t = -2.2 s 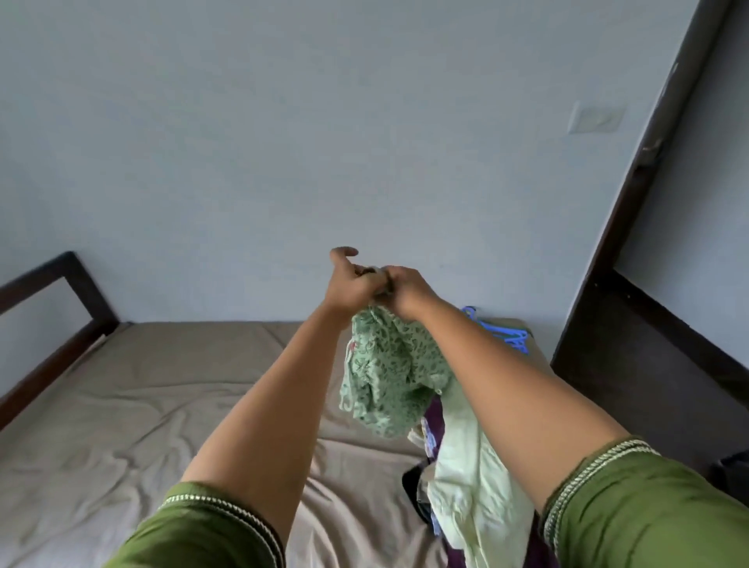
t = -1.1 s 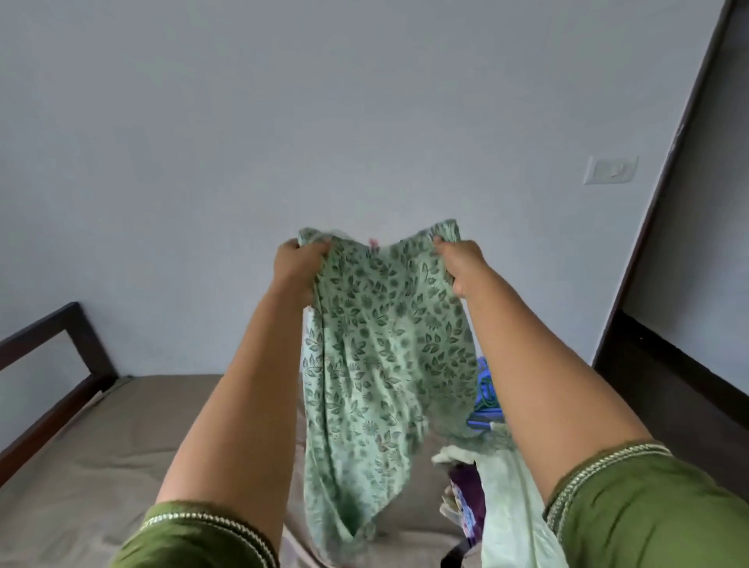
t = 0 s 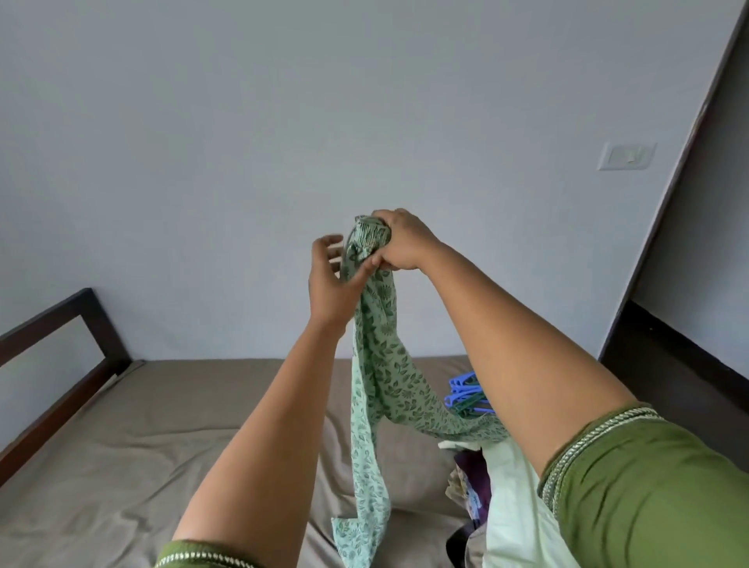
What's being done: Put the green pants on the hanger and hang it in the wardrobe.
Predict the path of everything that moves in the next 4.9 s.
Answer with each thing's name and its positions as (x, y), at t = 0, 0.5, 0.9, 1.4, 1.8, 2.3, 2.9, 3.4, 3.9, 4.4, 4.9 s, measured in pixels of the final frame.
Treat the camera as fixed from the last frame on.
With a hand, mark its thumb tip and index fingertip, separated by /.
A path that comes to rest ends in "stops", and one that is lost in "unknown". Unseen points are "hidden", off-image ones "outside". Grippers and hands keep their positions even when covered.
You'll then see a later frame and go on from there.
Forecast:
green leaf-print pants: (380, 363) (374, 349) (386, 325) (379, 299) (350, 306) (396, 339) (388, 332) (389, 331) (372, 335) (392, 362) (385, 361)
left hand: (375, 256)/(344, 244) (342, 267)/(331, 244) (387, 290)/(374, 270) (402, 303)/(354, 306) (292, 328)/(294, 322) (383, 342)/(376, 346) (364, 361)/(361, 367) (344, 359)/(346, 362) (313, 339)/(315, 338) (352, 395)/(344, 387) (357, 363)/(374, 379)
right hand: (374, 256)/(368, 222) (374, 240)/(362, 219) (365, 192)/(370, 174) (362, 201)/(371, 187) (402, 184)/(414, 175) (386, 228)/(394, 217) (398, 208)/(409, 195) (411, 194)/(427, 179) (456, 208)/(470, 196) (423, 218)/(435, 200) (396, 258)/(417, 205)

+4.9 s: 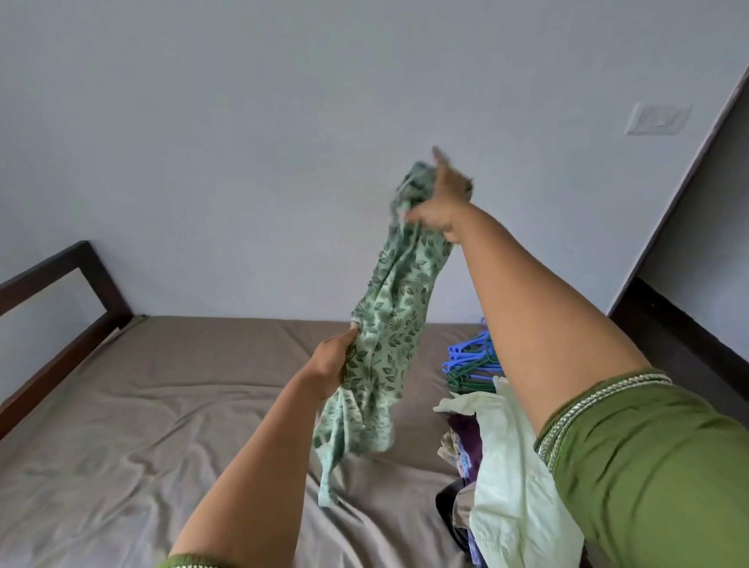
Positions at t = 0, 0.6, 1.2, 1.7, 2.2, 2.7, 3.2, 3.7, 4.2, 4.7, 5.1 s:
green leaf-print pants: (386, 328) (386, 402) (373, 351) (361, 371) (364, 378) (356, 374) (382, 372) (370, 355) (372, 362) (378, 345) (384, 345)
left hand: (358, 329)/(374, 345) (356, 321)/(382, 330) (311, 303)/(326, 309) (335, 265)/(334, 280) (319, 313)/(315, 306) (324, 303)/(306, 277) (289, 298)/(291, 292) (336, 312)/(317, 271) (306, 318)/(319, 286) (329, 316)/(333, 281) (330, 309)/(330, 268)
right hand: (404, 220)/(430, 162) (419, 339)/(413, 363) (419, 325)/(410, 341) (397, 346)/(390, 354) (403, 301)/(414, 307) (407, 311)/(401, 319) (409, 290)/(413, 289) (410, 296)/(410, 267) (412, 288)/(409, 270) (422, 288)/(415, 265) (427, 284)/(422, 263)

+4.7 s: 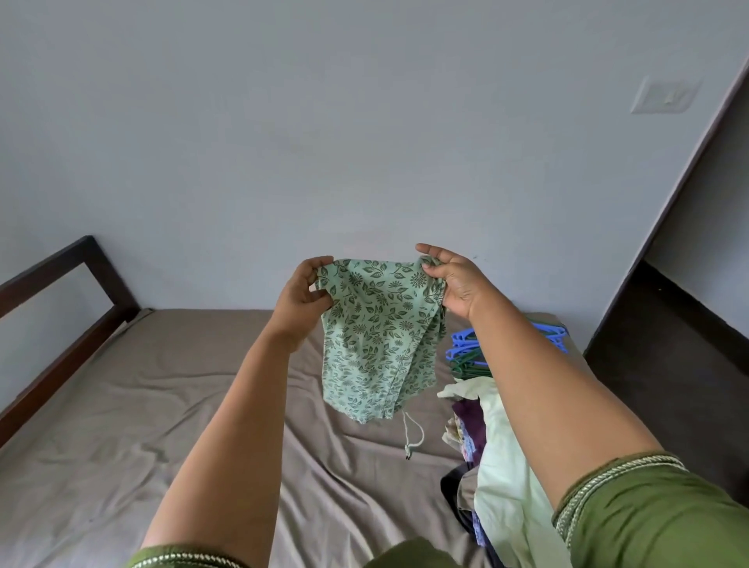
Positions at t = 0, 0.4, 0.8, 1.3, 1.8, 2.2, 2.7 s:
green leaf-print pants: (379, 330) (385, 330) (382, 327) (361, 333) (371, 332) (377, 361) (371, 355)
left hand: (329, 302)/(332, 267) (330, 295)/(329, 254) (305, 281)/(325, 248) (298, 256)/(309, 256) (304, 270)/(316, 252) (329, 314)/(335, 322) (348, 313)/(356, 319)
right hand: (422, 273)/(415, 250) (427, 270)/(422, 248) (425, 258)/(419, 245) (411, 258)/(405, 240) (425, 261)/(420, 238) (410, 269)/(403, 255) (407, 360)/(399, 342)

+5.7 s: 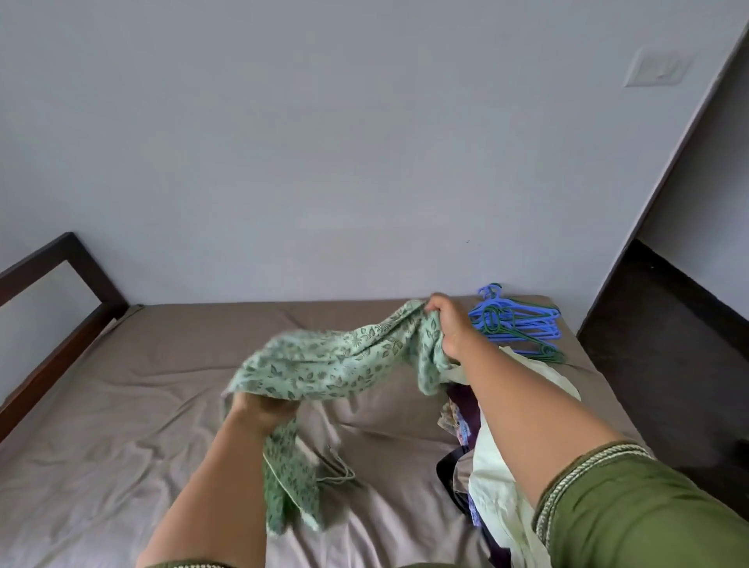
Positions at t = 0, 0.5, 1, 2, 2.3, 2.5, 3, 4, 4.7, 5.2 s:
green leaf-print pants: (328, 365) (386, 423) (362, 400) (371, 404) (372, 401) (371, 371) (372, 349) (368, 336) (382, 371) (377, 322)
left hand: (281, 368)/(294, 372) (377, 310)/(384, 323) (386, 295)/(389, 299) (369, 296)/(383, 296) (366, 279)/(366, 277) (389, 291)/(367, 285) (379, 330)/(368, 332) (318, 338)/(302, 352) (365, 291)/(356, 308) (341, 365)/(329, 369)
right hand: (416, 309)/(428, 313) (377, 319)/(386, 317) (405, 304)/(404, 296) (381, 297)/(373, 257) (376, 292)/(374, 273) (380, 238)/(379, 227) (411, 176)/(413, 169) (489, 174)/(488, 171) (355, 315)/(354, 297) (406, 208)/(414, 198)

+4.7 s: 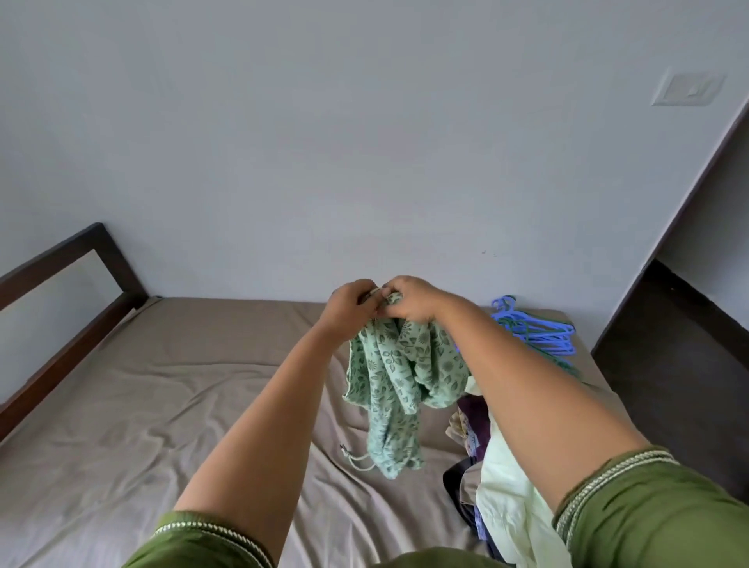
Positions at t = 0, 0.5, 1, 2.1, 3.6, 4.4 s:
green leaf-print pants: (398, 372) (395, 324) (389, 309) (389, 395) (387, 382) (393, 316)
left hand: (385, 293)/(376, 309) (357, 365)/(344, 368) (321, 386)/(315, 381) (368, 308)/(380, 324) (361, 303)/(365, 300) (324, 181)/(356, 170)
right hand: (374, 316)/(374, 299) (431, 214)/(440, 204) (450, 212)/(460, 209) (387, 286)/(398, 316) (382, 307)/(396, 305) (390, 301)/(381, 282)

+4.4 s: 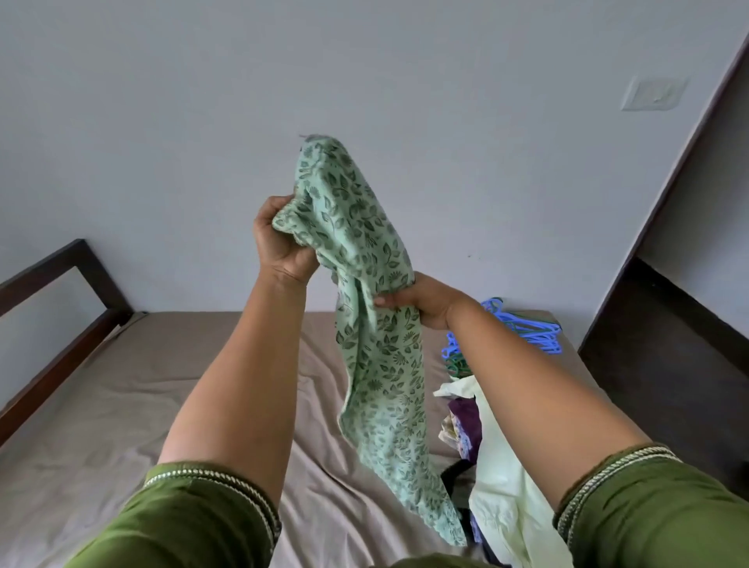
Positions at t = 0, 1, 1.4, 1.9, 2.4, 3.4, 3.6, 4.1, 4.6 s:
green leaf-print pants: (377, 322) (393, 357) (383, 344) (382, 367) (386, 345) (391, 347) (401, 358) (395, 371) (409, 362)
left hand: (304, 193)/(335, 181) (349, 281)/(371, 300) (375, 279)/(373, 278) (324, 278)/(314, 290) (345, 282)/(336, 265) (354, 274)/(340, 287) (381, 273)/(374, 277) (360, 287)/(359, 281) (344, 297)/(333, 317)
right hand: (375, 307)/(365, 289) (437, 267)/(424, 272) (453, 278)/(402, 295) (414, 299)/(422, 311) (427, 267)/(423, 254) (417, 304)/(440, 271) (423, 307)/(441, 288) (439, 315)/(454, 299) (411, 296)/(415, 283)

